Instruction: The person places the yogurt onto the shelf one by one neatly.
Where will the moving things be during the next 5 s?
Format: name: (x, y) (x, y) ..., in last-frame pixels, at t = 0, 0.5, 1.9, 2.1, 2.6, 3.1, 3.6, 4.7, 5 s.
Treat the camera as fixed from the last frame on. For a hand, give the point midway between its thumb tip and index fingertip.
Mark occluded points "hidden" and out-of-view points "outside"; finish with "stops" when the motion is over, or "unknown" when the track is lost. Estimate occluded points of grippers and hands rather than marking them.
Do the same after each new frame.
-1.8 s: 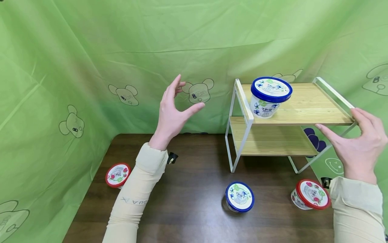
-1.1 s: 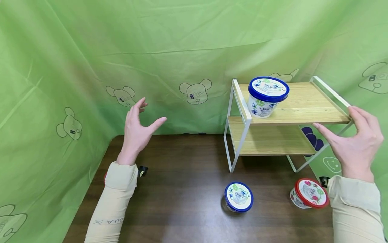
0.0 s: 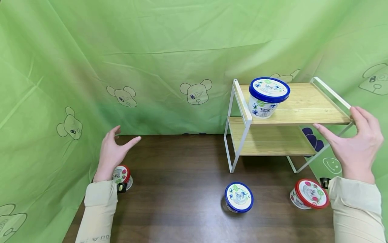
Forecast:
red-lidded yogurt cup: (122, 177) (122, 177) (122, 177) (122, 177) (120, 176) (120, 174) (124, 170) (130, 164) (132, 162)
left hand: (129, 131) (124, 146) (121, 170) (121, 172) (120, 175) (120, 174) (123, 168) (131, 159) (131, 158)

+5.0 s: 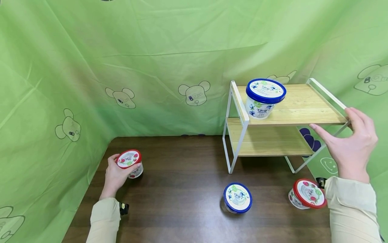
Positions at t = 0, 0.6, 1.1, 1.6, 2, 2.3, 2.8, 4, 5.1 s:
red-lidded yogurt cup: (130, 163) (135, 159) (138, 158) (140, 157) (143, 155) (144, 154) (150, 150) (163, 150) (177, 153)
left hand: (130, 159) (135, 157) (137, 155) (140, 154) (143, 153) (145, 151) (151, 148) (165, 147) (180, 150)

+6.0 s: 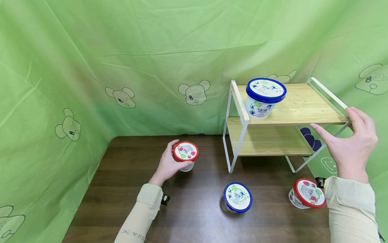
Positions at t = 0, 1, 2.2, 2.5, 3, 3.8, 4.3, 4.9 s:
red-lidded yogurt cup: (186, 155) (190, 153) (204, 156) (208, 157) (214, 159) (225, 164) (231, 166) (240, 168)
left hand: (188, 151) (193, 152) (207, 154) (210, 156) (216, 158) (228, 163) (235, 167) (244, 169)

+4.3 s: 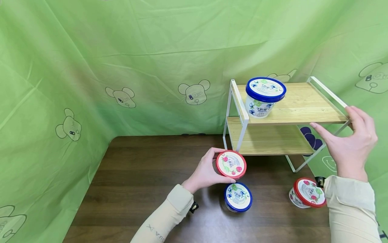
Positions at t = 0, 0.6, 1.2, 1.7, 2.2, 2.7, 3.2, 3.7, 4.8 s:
red-lidded yogurt cup: (231, 165) (240, 167) (253, 169) (266, 165) (271, 157) (272, 149) (269, 141) (263, 139) (259, 136)
left hand: (235, 166) (244, 168) (257, 171) (269, 167) (275, 158) (276, 149) (274, 139) (267, 136) (260, 130)

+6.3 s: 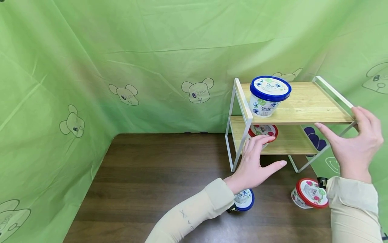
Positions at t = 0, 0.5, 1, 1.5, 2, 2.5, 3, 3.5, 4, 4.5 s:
left hand: (284, 151) (272, 149) (255, 138) (251, 132) (252, 123) (253, 121) (255, 124) stops

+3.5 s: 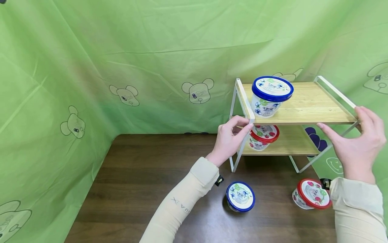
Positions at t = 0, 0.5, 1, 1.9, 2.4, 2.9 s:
right hand: (343, 116) (343, 115) (344, 114) (340, 121) (329, 128) (313, 135)

